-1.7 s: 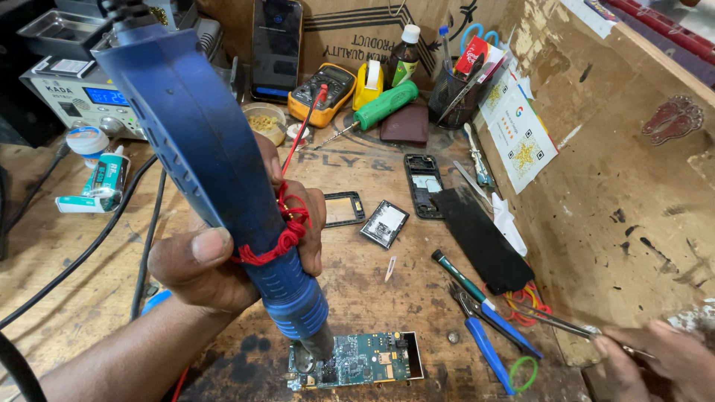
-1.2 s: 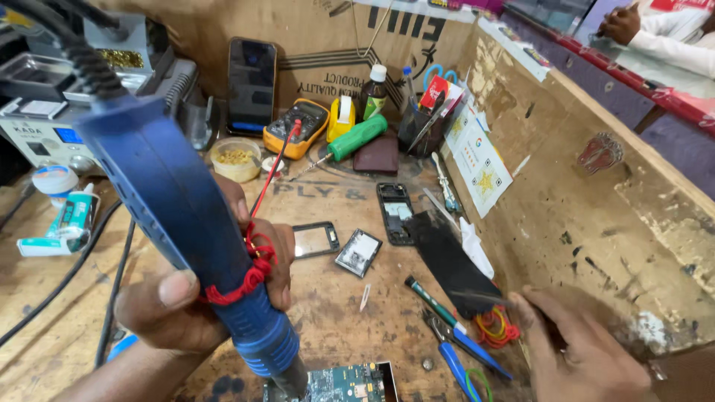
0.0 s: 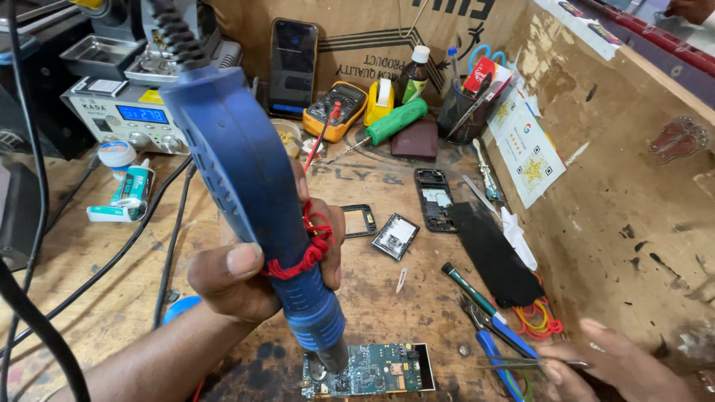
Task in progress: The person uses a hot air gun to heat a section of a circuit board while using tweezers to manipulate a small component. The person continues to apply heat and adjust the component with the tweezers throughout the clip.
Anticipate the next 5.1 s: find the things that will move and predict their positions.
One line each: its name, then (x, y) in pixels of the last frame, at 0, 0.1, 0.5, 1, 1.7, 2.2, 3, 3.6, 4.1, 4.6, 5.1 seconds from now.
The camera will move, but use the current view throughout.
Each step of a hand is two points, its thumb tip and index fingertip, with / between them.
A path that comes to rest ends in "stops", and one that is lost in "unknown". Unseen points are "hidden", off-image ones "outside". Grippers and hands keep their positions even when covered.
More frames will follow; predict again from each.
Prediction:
metal tweezers: (534, 364) (532, 366) (424, 377) (423, 378) (434, 365) (431, 365) (429, 367) (426, 365) (424, 361) (477, 353) outside
left hand: (246, 261)/(303, 190) (246, 262)/(308, 190) (242, 255)/(308, 200) (248, 254)/(312, 200) (244, 249)/(319, 213) (251, 254)/(318, 206) (245, 251)/(314, 209) (246, 251)/(313, 203) (245, 257)/(321, 216) (233, 252)/(310, 208) (233, 257)/(299, 188)
right hand: (600, 351)/(614, 333) (574, 353)/(585, 332) (425, 395)/(428, 365) (399, 384)/(396, 360) (411, 371)/(425, 350) (409, 372)/(423, 350) (411, 375)/(421, 353) (409, 373)/(421, 349) (422, 354)/(425, 344) (471, 352)/(482, 334) (561, 386)/(563, 365)

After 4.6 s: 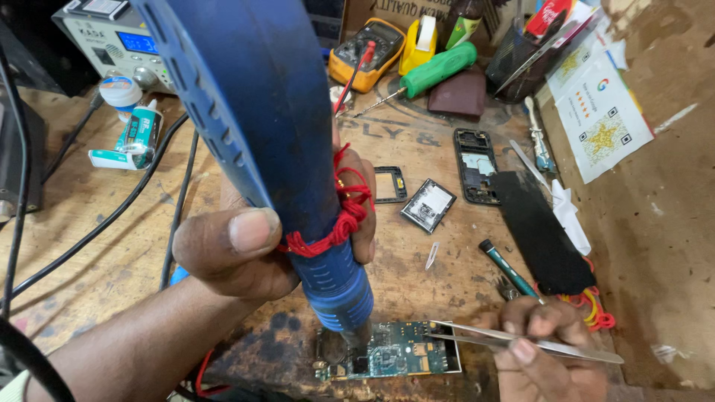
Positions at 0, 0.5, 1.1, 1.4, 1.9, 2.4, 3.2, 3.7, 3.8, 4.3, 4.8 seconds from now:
blue hot air gun: (277, 156) (268, 159) (275, 159) (290, 162) (301, 174) (294, 177) (297, 177) (295, 176) (295, 176) (296, 179) (307, 186)
metal tweezers: (523, 345) (526, 392) (497, 356) (475, 344) (454, 338) (447, 340) stops
left hand: (251, 225)/(349, 169) (251, 232)/(335, 141) (257, 226)/(351, 169) (260, 232)/(361, 173) (274, 231)/(342, 154) (268, 214)/(354, 169) (266, 216)/(352, 160) (262, 217)/(344, 163) (260, 221)/(342, 165) (264, 220)/(352, 181) (269, 233)/(358, 164)
right hand: (515, 344)/(531, 326) (608, 384)/(614, 362) (494, 364)/(509, 334) (475, 349)/(492, 322) (447, 347)/(464, 323) (442, 351)/(459, 330) (443, 358)/(449, 336) (441, 356)/(446, 338) stops

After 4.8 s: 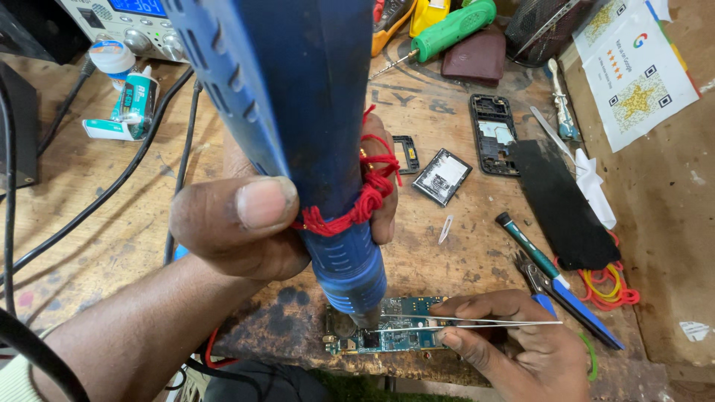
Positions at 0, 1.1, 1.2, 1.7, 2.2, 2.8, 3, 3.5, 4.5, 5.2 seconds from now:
blue hot air gun: (313, 145) outside outside hidden hidden hidden outside outside outside outside
metal tweezers: (468, 323) (481, 339) (471, 337) (453, 342) (451, 339) (455, 343) stops
left hand: (266, 200)/(373, 123) outside outside unknown
right hand: (454, 333)/(464, 319) (463, 351)/(472, 332) (453, 354)/(465, 335) (442, 354)/(450, 333) (442, 352)/(452, 332) (442, 357)/(455, 333) (444, 358)/(454, 334) stops

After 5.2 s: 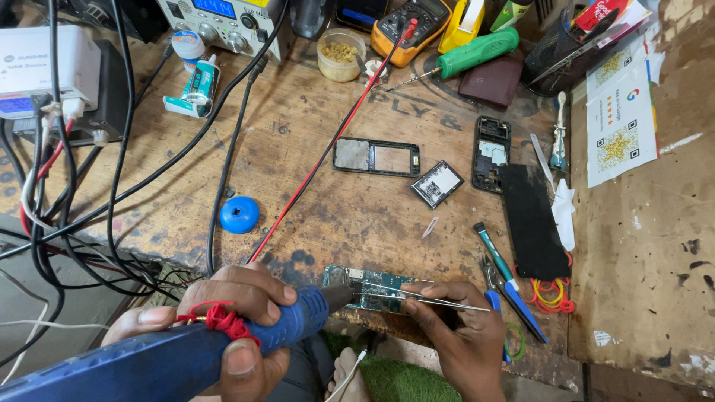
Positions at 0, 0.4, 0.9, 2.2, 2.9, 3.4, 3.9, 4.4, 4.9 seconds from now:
blue hot air gun: (184, 357) (184, 356) (182, 351) (183, 347) (195, 342) (220, 331) (218, 334) (202, 336) (200, 336)
left hand: (281, 347)/(251, 323) (279, 327)/(255, 311) (245, 338)/(255, 302) (283, 360)/(254, 322) (300, 351)/(260, 323) (273, 331)/(237, 300) (258, 338)/(194, 296) (161, 310)/(243, 311) (209, 319)/(247, 303)

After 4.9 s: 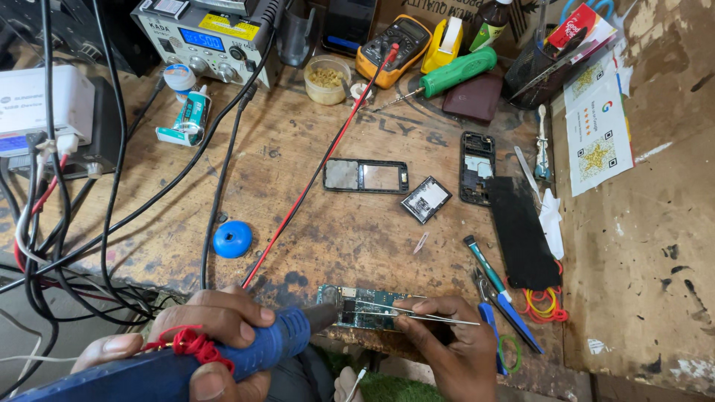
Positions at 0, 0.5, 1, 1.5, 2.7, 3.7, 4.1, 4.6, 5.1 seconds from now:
blue hot air gun: (184, 371) (216, 371) (201, 374) (187, 374) (204, 378) (215, 380) (196, 376) stops
left hand: (193, 353)/(233, 334) (235, 383)/(241, 334) (223, 384)/(128, 347) (235, 377)/(142, 343) (218, 382)/(195, 340) (243, 384)/(153, 358) (236, 380)/(143, 344) (254, 371)/(164, 341) (247, 370)/(165, 332)

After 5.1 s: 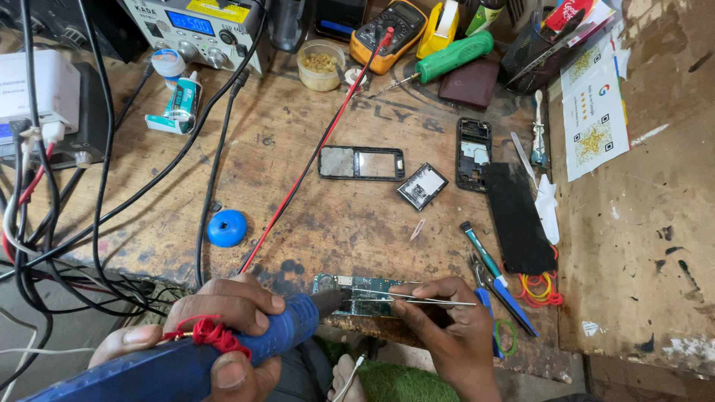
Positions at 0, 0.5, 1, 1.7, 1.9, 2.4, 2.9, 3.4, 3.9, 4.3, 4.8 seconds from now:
blue hot air gun: (190, 361) (195, 359) (196, 360) (191, 359) (190, 359) (193, 361) (197, 360) (194, 361) (191, 362) (200, 361) (189, 343)
left hand: (245, 357)/(161, 319) (251, 360)/(194, 322) (242, 373)/(164, 339) (243, 364)/(176, 321) (243, 361)/(189, 318) (243, 358)/(143, 325) (243, 359)/(152, 322) (233, 363)/(143, 329) (248, 360)/(170, 315) (276, 351)/(259, 327) (268, 339)/(243, 315)

